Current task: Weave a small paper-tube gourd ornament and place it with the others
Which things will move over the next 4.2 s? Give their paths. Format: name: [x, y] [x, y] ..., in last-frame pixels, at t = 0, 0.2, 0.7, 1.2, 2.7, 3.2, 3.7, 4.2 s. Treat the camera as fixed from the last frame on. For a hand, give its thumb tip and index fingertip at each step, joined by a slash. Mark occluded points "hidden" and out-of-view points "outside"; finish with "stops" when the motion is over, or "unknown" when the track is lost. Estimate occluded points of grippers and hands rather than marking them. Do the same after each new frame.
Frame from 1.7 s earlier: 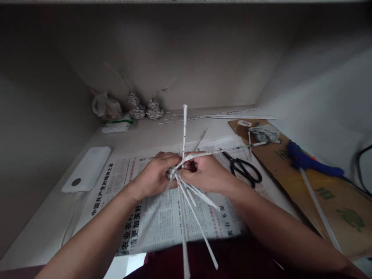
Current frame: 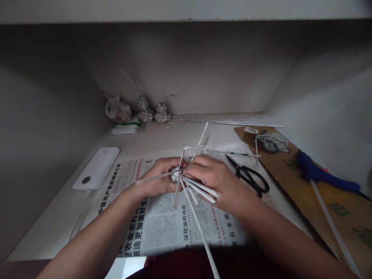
partly woven newspaper-tube gourd with loose spokes: [176, 174] [175, 175] [176, 176] [175, 174] [175, 174] [177, 176] [173, 186] [176, 181]
left hand: [186, 185]/[186, 175] [187, 186]/[186, 175] [186, 186]/[186, 175] [184, 185]/[185, 174] [185, 187]/[186, 177] [188, 190]/[190, 176] [182, 198]/[185, 186] [182, 191]/[186, 183]
right hand: [188, 184]/[188, 186] [188, 184]/[185, 186] [188, 184]/[189, 186] [191, 183]/[185, 180] [191, 181]/[186, 180] [189, 179]/[183, 180] [182, 184]/[182, 187] [185, 180]/[180, 182]

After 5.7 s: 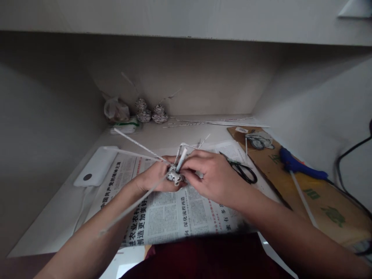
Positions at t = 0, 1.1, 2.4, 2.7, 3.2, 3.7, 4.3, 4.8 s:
left hand: [181, 183]/[185, 176] [182, 188]/[185, 181] [180, 194]/[186, 189] [181, 194]/[187, 190] [179, 192]/[185, 184] [179, 186]/[183, 180] [183, 183]/[185, 178] [183, 184]/[181, 180]
right hand: [184, 172]/[179, 176] [186, 170]/[182, 177] [186, 173]/[180, 183] [180, 173]/[177, 177] [184, 177]/[182, 186] [179, 179]/[179, 181] [181, 172]/[178, 177] [179, 174]/[178, 178]

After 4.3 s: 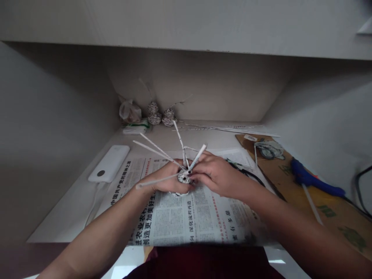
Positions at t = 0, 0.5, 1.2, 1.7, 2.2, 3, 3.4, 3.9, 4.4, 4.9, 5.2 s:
partly woven newspaper-tube gourd with loose spokes: [184, 178] [185, 179] [184, 172] [182, 169] [182, 167] [183, 168] [184, 171] [183, 171] [183, 166] stops
left hand: [191, 187]/[193, 182] [190, 188]/[189, 184] [191, 181]/[192, 173] [193, 176]/[190, 168] [192, 174]/[190, 167] [194, 175]/[192, 169] [195, 179]/[191, 172] [194, 179]/[191, 173] [191, 172]/[191, 167] stops
right hand: [191, 176]/[187, 180] [188, 178]/[187, 182] [192, 169]/[188, 165] [196, 166]/[195, 170] [194, 181]/[184, 174] [193, 177]/[190, 179] [190, 166]/[188, 168] [194, 159]/[196, 162] [192, 162]/[195, 168] [184, 172]/[196, 176] [187, 171]/[188, 174]

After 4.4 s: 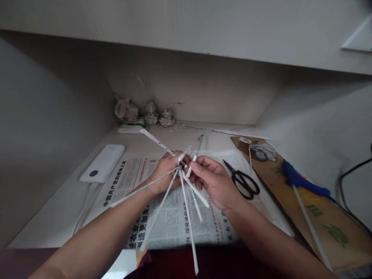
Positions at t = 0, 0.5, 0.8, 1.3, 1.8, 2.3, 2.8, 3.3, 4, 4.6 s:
right hand: [191, 163]/[193, 169] [182, 172]/[193, 177] [185, 171]/[186, 175] [188, 170]/[188, 169] [191, 173]/[186, 170] [190, 174]/[184, 170] [192, 168]/[187, 168] [192, 169]/[189, 173] [194, 175]/[190, 179] [191, 176]/[185, 177]

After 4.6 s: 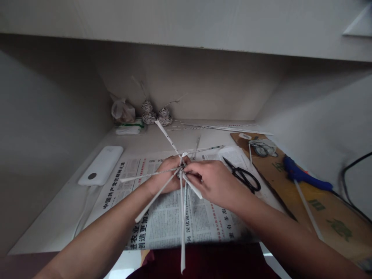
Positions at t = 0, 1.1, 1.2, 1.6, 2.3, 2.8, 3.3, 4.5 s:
left hand: [189, 176]/[189, 171] [190, 177]/[190, 171] [190, 177]/[191, 171] [189, 177]/[190, 169] [188, 177]/[190, 171] [189, 179]/[189, 173] [193, 183]/[190, 174] [193, 182]/[193, 177]
right hand: [189, 176]/[183, 176] [197, 169]/[192, 171] [197, 170]/[192, 172] [196, 177]/[190, 173] [198, 167]/[196, 169] [195, 172]/[194, 172] [189, 183]/[190, 181] [192, 174]/[187, 175]

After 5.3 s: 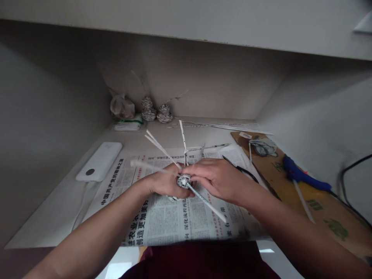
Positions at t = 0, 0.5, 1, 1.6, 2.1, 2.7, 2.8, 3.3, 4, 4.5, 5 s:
partly woven newspaper-tube gourd with loose spokes: [183, 181] [183, 185] [183, 187] [184, 181] [184, 169] [181, 165] [181, 165] [179, 164] [179, 164] [183, 164] [181, 162]
left hand: [190, 195]/[191, 190] [189, 201]/[192, 193] [186, 205]/[191, 197] [188, 194]/[195, 190] [188, 174]/[189, 171] [182, 171]/[188, 165] [182, 170]/[188, 165] [182, 166]/[186, 162] [183, 164]/[186, 162] [184, 164]/[187, 161] [183, 162]/[185, 157]
right hand: [194, 178]/[183, 178] [196, 182]/[190, 183] [195, 186]/[190, 190] [193, 180]/[192, 183] [192, 172]/[188, 174] [188, 173]/[187, 176] [188, 174]/[185, 173] [188, 173]/[183, 172] [189, 167]/[184, 171] [190, 166]/[190, 168] [189, 164]/[186, 164]

